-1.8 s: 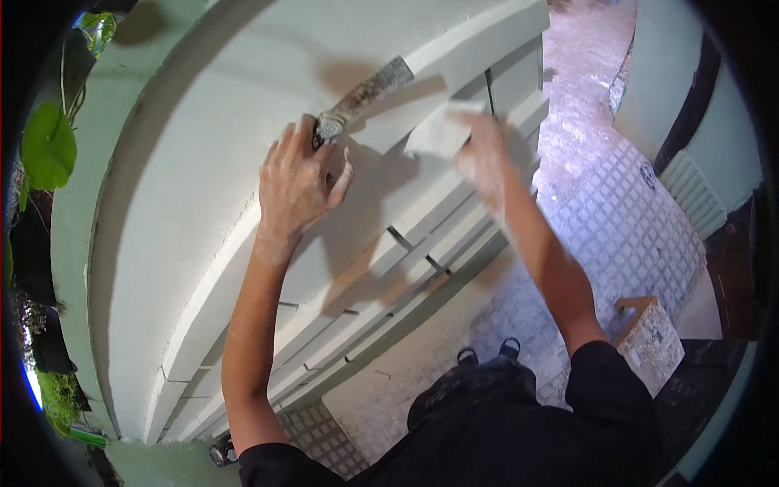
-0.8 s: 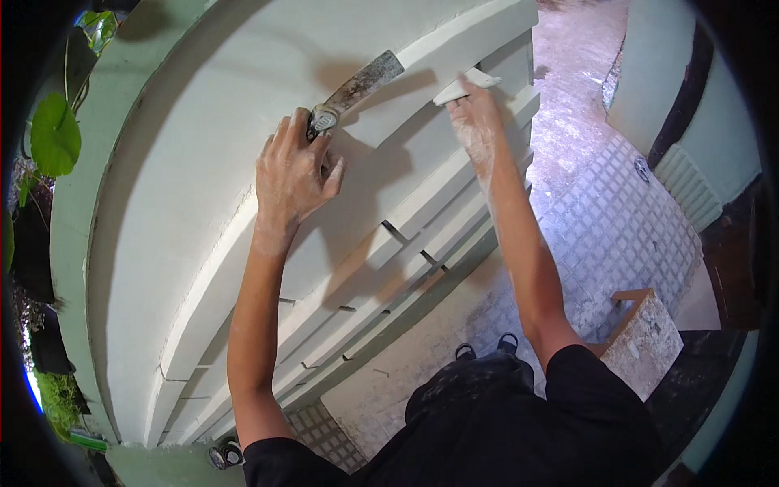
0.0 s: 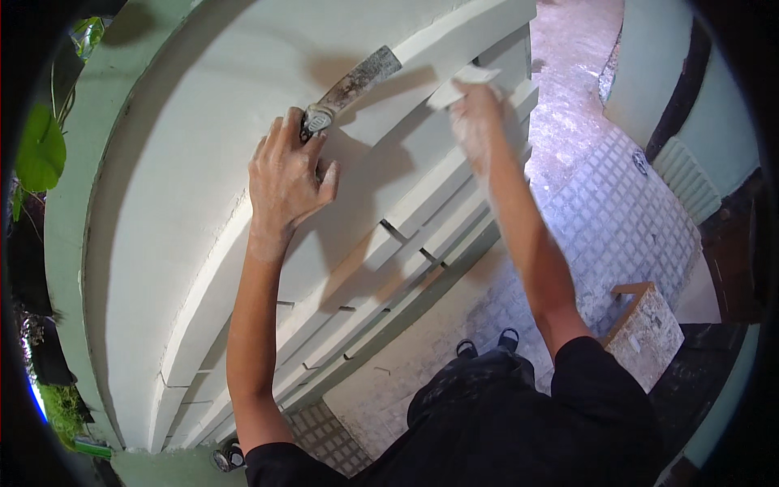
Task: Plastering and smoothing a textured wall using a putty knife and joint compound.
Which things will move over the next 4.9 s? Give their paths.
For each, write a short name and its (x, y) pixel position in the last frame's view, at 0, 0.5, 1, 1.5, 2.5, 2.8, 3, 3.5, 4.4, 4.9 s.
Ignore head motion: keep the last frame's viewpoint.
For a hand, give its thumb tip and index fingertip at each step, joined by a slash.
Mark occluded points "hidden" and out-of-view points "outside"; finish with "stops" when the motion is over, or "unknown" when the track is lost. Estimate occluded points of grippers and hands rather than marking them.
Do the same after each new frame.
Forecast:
metal putty knife with black handle: (333, 103) (332, 107) (336, 103) (338, 101) (334, 92) (346, 77) (385, 45) (402, 41) (398, 49) (399, 51)
folded white sandpaper sheet: (460, 85) (430, 114) (447, 105) (395, 153) (551, 314) (543, 279) (544, 225) (528, 38) (519, 43) (532, 37)
left hand: (326, 169)/(316, 136) (321, 176)/(312, 142) (329, 168)/(320, 137) (325, 165)/(321, 135) (329, 147)/(318, 123) (343, 131)/(333, 114) (382, 90)/(373, 74) (404, 82)/(389, 63) (402, 92)/(387, 77) (399, 90)/(385, 76)
right hand: (450, 86)/(453, 92) (430, 103)/(428, 103) (433, 109)/(437, 103) (384, 148)/(390, 133) (540, 300)/(542, 300) (544, 258)/(543, 268) (548, 204)/(537, 211) (544, 23)/(529, 23) (515, 39)/(515, 47) (527, 32)/(524, 36)

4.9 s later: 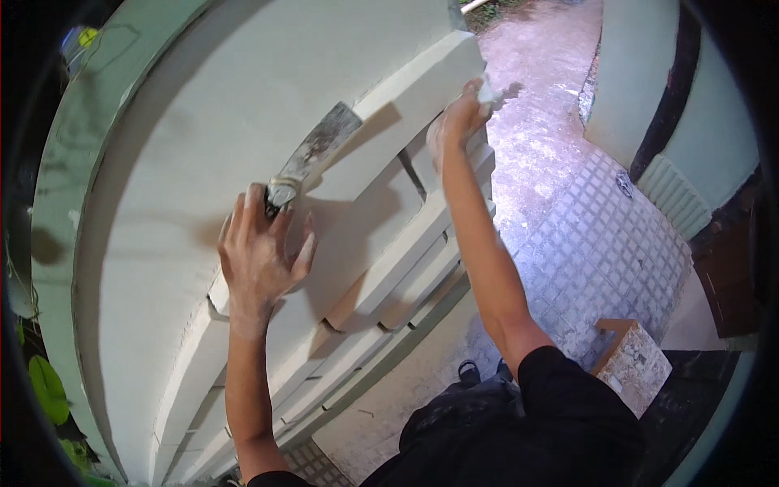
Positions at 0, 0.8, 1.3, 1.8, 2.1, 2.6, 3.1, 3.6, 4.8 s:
metal putty knife with black handle: (296, 173) (311, 154) (276, 310) (366, 470) (369, 443) (348, 458) outside outside outside
folded white sandpaper sheet: (482, 94) (374, 219) (344, 242) (293, 289) (337, 377) (374, 462) outside outside outside
left hand: (299, 225)/(283, 210) (313, 215)/(293, 201) (299, 360)/(290, 336) (386, 475)/(380, 473) (390, 450)/(388, 442) (357, 462)/(365, 449) outside outside outside
right hand: (474, 91)/(473, 92) (377, 196)/(375, 183) (344, 221)/(336, 210) (293, 271)/(297, 258) (329, 364)/(324, 360) (349, 459)/(349, 455) outside outside outside

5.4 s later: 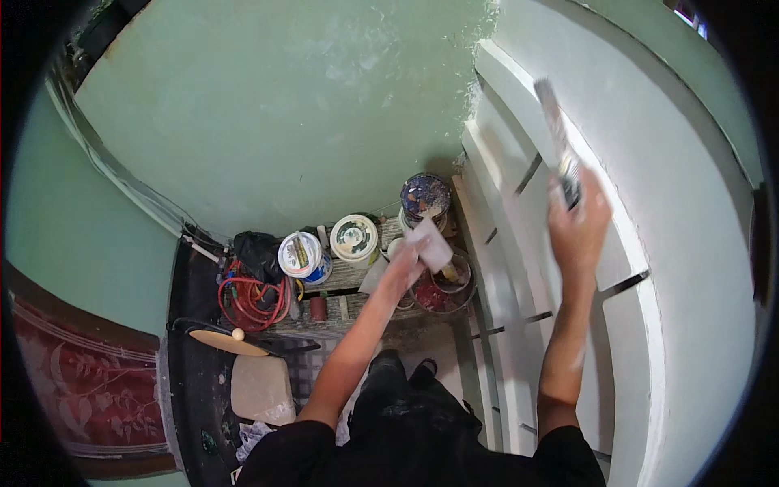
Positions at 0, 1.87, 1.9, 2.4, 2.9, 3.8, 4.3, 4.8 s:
metal putty knife with black handle: (564, 152) (563, 98) (566, 99) (569, 94) (584, 89) (620, 191) (624, 225) (623, 229)
folded white sandpaper sheet: (428, 245) (511, 127) (521, 140) (534, 166) (535, 173) (575, 270) (582, 305) (579, 312)
left hand: (427, 236)/(429, 229) (506, 112)/(509, 114) (518, 125)/(521, 127) (531, 145)/(536, 150) (535, 157)/(546, 164) (583, 243)/(591, 249) (588, 276)/(593, 278) (577, 275)/(580, 286)
right hand: (558, 182)/(569, 169) (563, 119)/(567, 113) (566, 121)/(569, 114) (564, 116)/(569, 106) (565, 102)/(572, 99) (631, 230)/(636, 222) (635, 271)/(640, 249) (633, 269)/(635, 242)

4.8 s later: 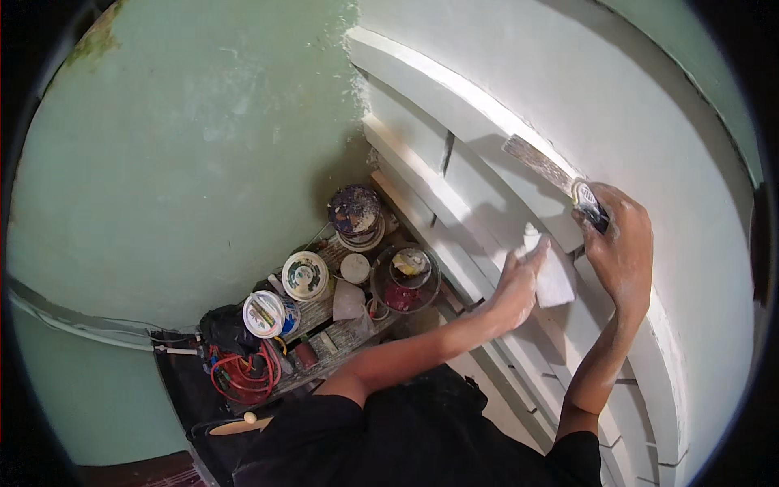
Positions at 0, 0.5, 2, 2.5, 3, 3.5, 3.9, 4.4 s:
metal putty knife with black handle: (567, 184) (567, 172) (420, 56) (422, 63) (408, 56) (388, 43) (371, 37) (362, 32)
folded white sandpaper sheet: (548, 269) (454, 194) (389, 74) (392, 83) (386, 71) (374, 56) (353, 49) (344, 46)
left hand: (531, 236)/(538, 243) (436, 174)/(453, 175) (414, 88)/(409, 54) (418, 99)/(418, 61) (405, 87)/(401, 51) (389, 71)/(382, 39) (371, 64)/(366, 35) (361, 59)/(359, 31)
right hand: (592, 222)/(585, 192) (578, 209)/(585, 178) (454, 83)/(440, 53) (453, 81)/(445, 63) (435, 69)/(428, 56) (405, 51)/(413, 42) (386, 44)/(386, 37) (375, 51)/(375, 38)

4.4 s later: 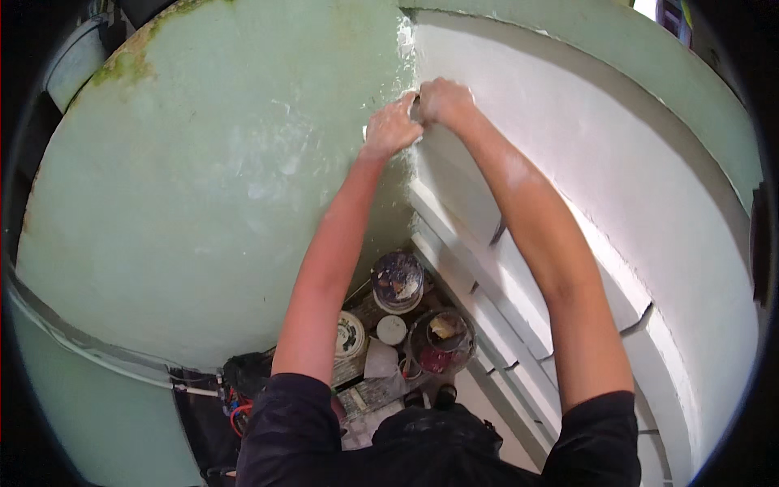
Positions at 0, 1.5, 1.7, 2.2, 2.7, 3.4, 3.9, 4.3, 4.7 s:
metal putty knife with black handle: (417, 100) (428, 105) (428, 102) (423, 96) (418, 103) (430, 135) (426, 126) (418, 124) (428, 131)
folded white sandpaper sheet: (397, 112) (410, 121) (410, 119) (405, 114) (402, 119) (408, 140) (408, 132) (405, 128) (414, 136)
left hand: (414, 128)/(411, 97) (428, 137)/(419, 102) (428, 134)/(420, 102) (420, 131)/(416, 98) (420, 135)/(407, 102) (427, 156)/(409, 129) (429, 144)/(416, 123) (421, 136)/(418, 140) (419, 141)/(416, 134)
right hand: (430, 122)/(429, 107) (447, 114)/(449, 108) (448, 109)/(450, 104) (439, 115)/(439, 105) (437, 123)/(439, 117) (440, 164)/(443, 138) (434, 149)/(439, 129) (426, 145)/(425, 133) (419, 146)/(422, 138)

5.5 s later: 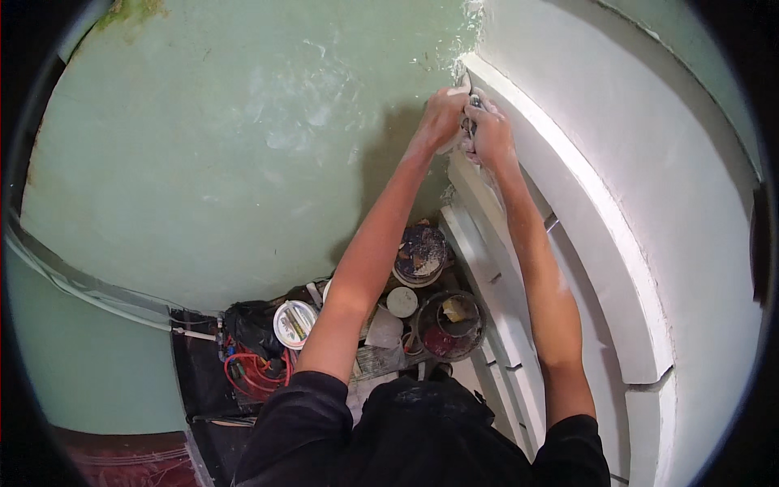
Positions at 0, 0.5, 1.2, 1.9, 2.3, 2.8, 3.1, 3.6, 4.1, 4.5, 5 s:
metal putty knife with black handle: (472, 95) (474, 105) (462, 98) (470, 109) (458, 110) (474, 122) (465, 116) (478, 104) (469, 86) (474, 97) (469, 85)
folded white sandpaper sheet: (454, 127) (458, 134) (449, 127) (453, 132) (447, 136) (461, 143) (452, 134) (463, 133) (449, 118) (456, 126) (455, 109)
left hand: (464, 104)/(464, 107) (462, 108)/(462, 114) (461, 112)/(458, 107) (469, 121)/(462, 122) (449, 129)/(453, 118) (467, 134)/(467, 131) (462, 120)/(461, 122) (470, 115)/(470, 109) (460, 103)/(460, 104) (461, 111)/(465, 107) (461, 95)/(462, 97)
right hand: (470, 105)/(464, 98) (472, 121)/(467, 106) (460, 112)/(457, 99) (467, 128)/(468, 111) (457, 126)/(453, 110) (474, 145)/(473, 125) (466, 133)/(462, 116) (478, 122)/(474, 105) (464, 103)/(463, 89) (475, 114)/(472, 96) (469, 95)/(462, 89)

